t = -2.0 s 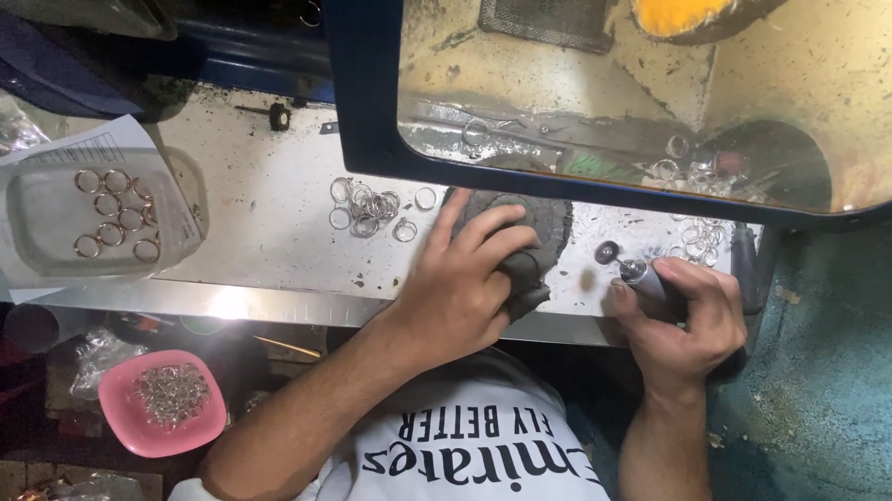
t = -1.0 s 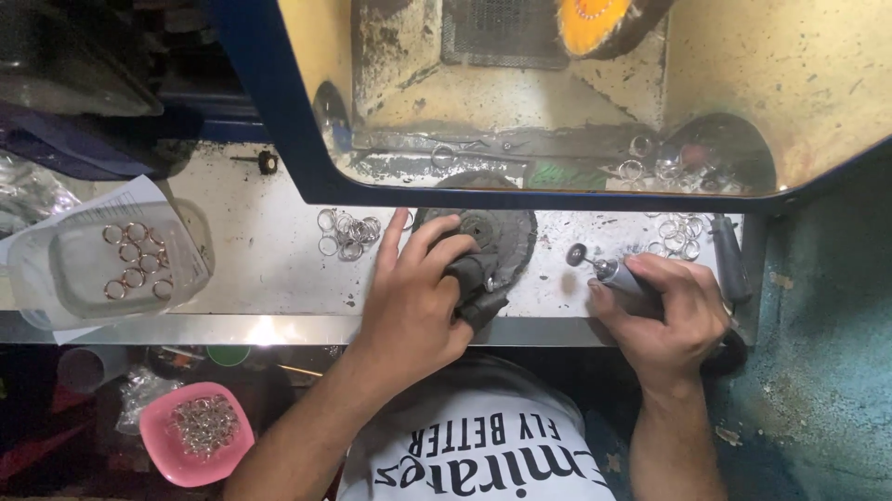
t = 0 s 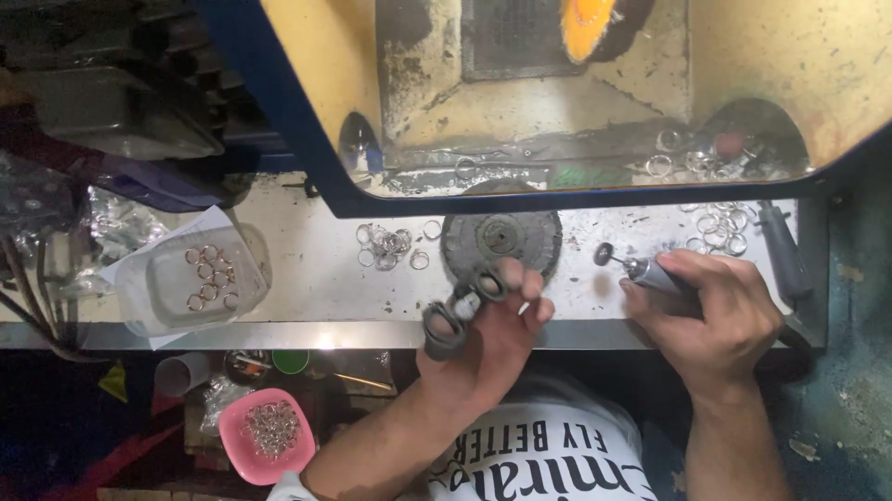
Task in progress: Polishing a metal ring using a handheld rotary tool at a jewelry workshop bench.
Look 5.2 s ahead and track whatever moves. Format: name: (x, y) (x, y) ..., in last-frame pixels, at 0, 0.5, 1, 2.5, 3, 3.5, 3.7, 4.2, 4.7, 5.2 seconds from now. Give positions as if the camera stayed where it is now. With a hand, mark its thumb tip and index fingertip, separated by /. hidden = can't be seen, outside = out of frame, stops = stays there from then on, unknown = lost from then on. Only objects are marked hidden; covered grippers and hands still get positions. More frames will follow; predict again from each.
grey handheld rotary tool: (658, 278) (656, 277) (659, 281) (677, 244) (622, 250) (594, 245) (617, 239) (603, 242) (614, 245) (607, 241)
silver ring: (467, 305) (469, 341) (469, 341) (579, 259) (538, 281) (525, 283) (518, 281) (522, 284) (530, 287) (530, 284)
left hand: (439, 315)/(497, 292) (449, 348)/(515, 321) (454, 347)/(517, 314) (576, 285)/(568, 247) (536, 297)/(524, 272) (507, 297)/(495, 289) (506, 301)/(493, 295) (500, 301)/(496, 291) (524, 295)/(484, 308) (498, 308)/(494, 303)
right hand: (622, 280)/(665, 260) (619, 280)/(665, 265) (626, 283)/(666, 264) (637, 253)/(678, 208) (555, 286)/(601, 218) (538, 288)/(573, 217) (556, 275)/(607, 216) (543, 283)/(586, 217) (544, 286)/(598, 217) (541, 285)/(589, 216)

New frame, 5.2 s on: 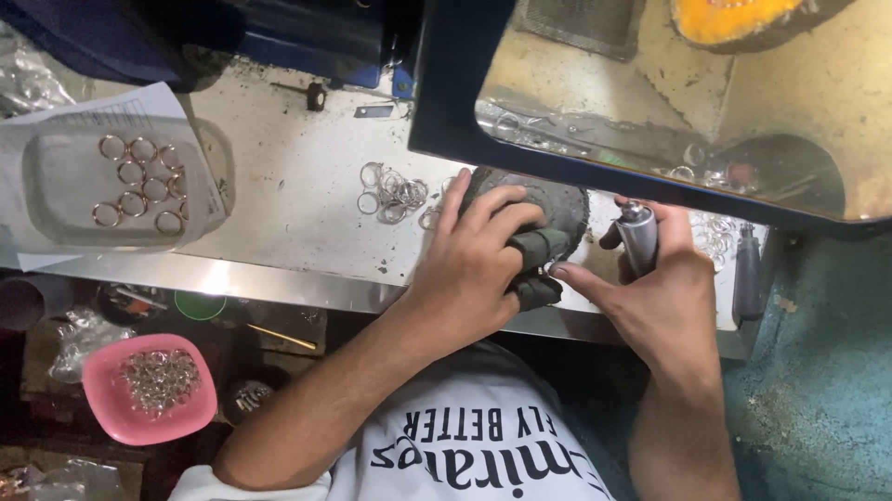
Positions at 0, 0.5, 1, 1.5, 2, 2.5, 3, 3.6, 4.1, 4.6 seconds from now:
grey handheld rotary tool: (638, 239) (621, 281) (598, 284) (594, 277) (594, 277) (594, 278) (600, 280) (594, 277) (679, 286) (666, 272)
left hand: (507, 286)/(506, 280) (515, 290)/(511, 284) (517, 272)/(514, 285) (516, 281)/(514, 285) (513, 276)/(511, 284) (514, 281)/(514, 285) (512, 286)/(512, 283) (512, 276)/(512, 284) (510, 267)/(508, 283) (519, 282)/(515, 282)
right hand: (559, 271)/(620, 210) (600, 291)/(627, 261) (565, 292)/(598, 263) (561, 290)/(592, 264) (563, 289)/(591, 262) (564, 292)/(590, 261) (568, 295)/(594, 260) (564, 290)/(592, 262) (645, 278)/(695, 268) (589, 286)/(674, 252)

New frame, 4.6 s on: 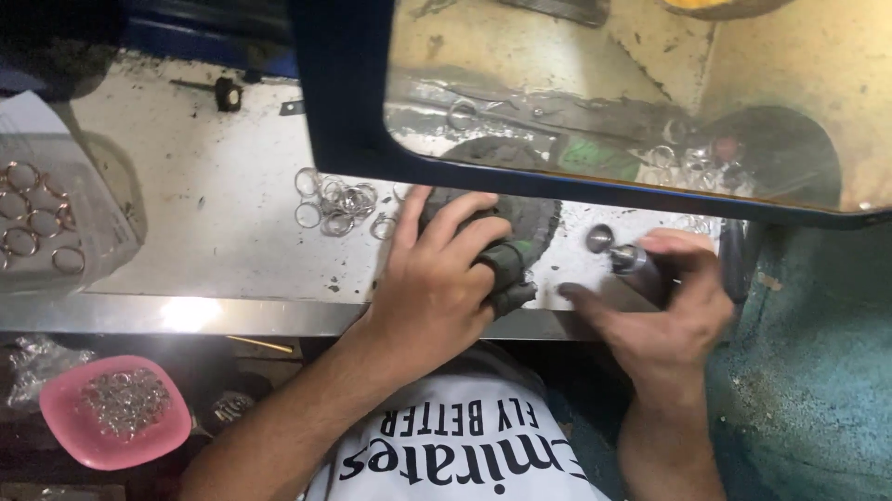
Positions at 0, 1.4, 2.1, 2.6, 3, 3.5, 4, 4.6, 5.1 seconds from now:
grey handheld rotary tool: (643, 271) (620, 267) (571, 275) (568, 273) (632, 277) (579, 276) (568, 273) (627, 280) (583, 278)
left hand: (485, 290)/(480, 292) (473, 288)/(469, 292) (469, 283)/(474, 288) (468, 286)/(477, 284) (469, 285)/(473, 285) (471, 280)/(475, 285) (464, 285)/(473, 285) (474, 288)/(477, 287) (479, 288)/(480, 287)
right hand: (561, 290)/(651, 248) (595, 275)/(629, 245) (544, 289)/(573, 257) (542, 287)/(567, 254) (603, 291)/(633, 263) (553, 283)/(576, 273) (543, 289)/(570, 271) (596, 285)/(622, 274) (553, 275)/(576, 280)

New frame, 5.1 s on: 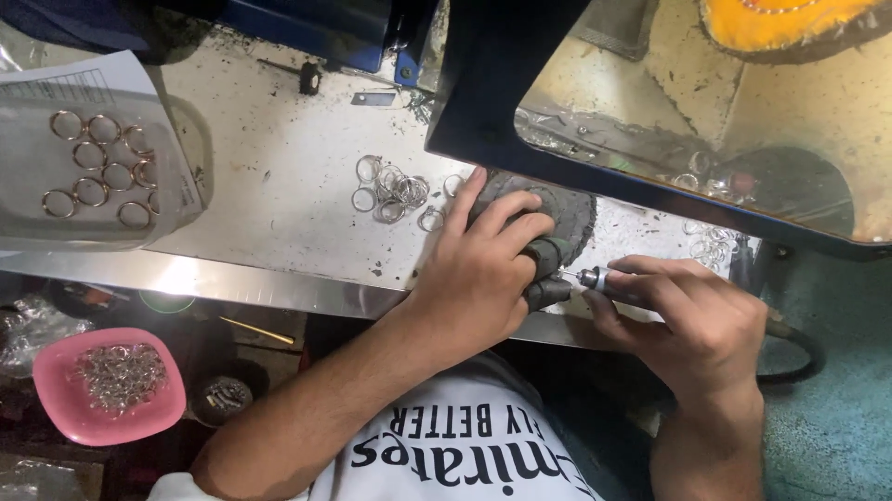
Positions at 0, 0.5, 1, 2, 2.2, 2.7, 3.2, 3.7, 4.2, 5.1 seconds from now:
grey handheld rotary tool: (619, 284) (637, 288) (612, 285) (666, 294) (666, 293) (666, 296) (663, 292) (696, 305) (759, 313) (723, 297)
silver ring: (559, 274) (561, 277) (563, 281) (558, 267) (558, 267) (428, 230) (410, 224) (405, 228) stops
silver ring: hidden hidden hidden hidden hidden hidden hidden hidden (739, 287) (697, 276)
left hand: (516, 286)/(519, 285) (515, 287)/(517, 290) (515, 290)/(516, 291) (520, 291)/(506, 283) (524, 291)/(506, 282) (432, 250)/(413, 218) (407, 237)/(407, 191) (438, 260)/(451, 196) (523, 321)/(487, 322) (510, 304)/(510, 294)
right hand: (590, 279)/(613, 285) (606, 291)/(638, 284) (582, 306)/(613, 278) (657, 284)/(681, 277) (659, 284)/(681, 277) (655, 280)/(674, 278) (654, 279)/(675, 276) (683, 294)/(714, 288) (720, 292)/(768, 288) (687, 284)/(722, 276)

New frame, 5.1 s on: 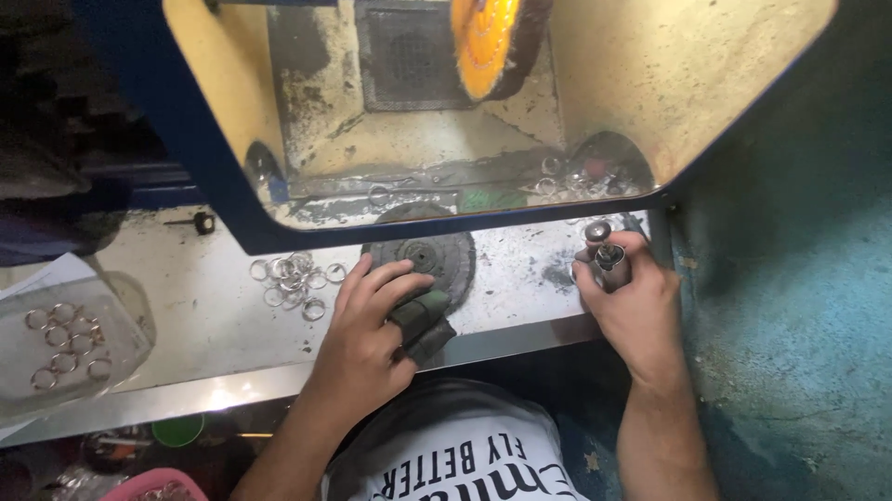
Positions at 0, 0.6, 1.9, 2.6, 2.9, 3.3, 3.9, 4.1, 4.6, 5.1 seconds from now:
grey handheld rotary tool: (612, 267) (606, 271) (516, 266) (539, 263) (559, 250) (553, 249) (508, 268) (505, 263) (523, 290) (502, 293)
silver ring: (585, 257) (581, 261) (457, 296) stops
left hand: (420, 338)/(418, 329) (403, 344)/(403, 345) (435, 312)/(437, 304) (434, 313)/(438, 303) (462, 292)/(473, 276) (458, 286)/(473, 269) (425, 317)/(442, 295) (433, 317)/(444, 294) (422, 315)/(441, 302) (422, 313)/(442, 298)
right hand: (581, 266)/(603, 251) (578, 280)/(593, 242) (473, 294)/(488, 249) (518, 262)/(544, 238) (541, 244)/(559, 224) (533, 246)/(550, 225) (462, 296)/(508, 239) (460, 297)/(507, 239) (501, 294)/(513, 269) (473, 306)/(489, 274)

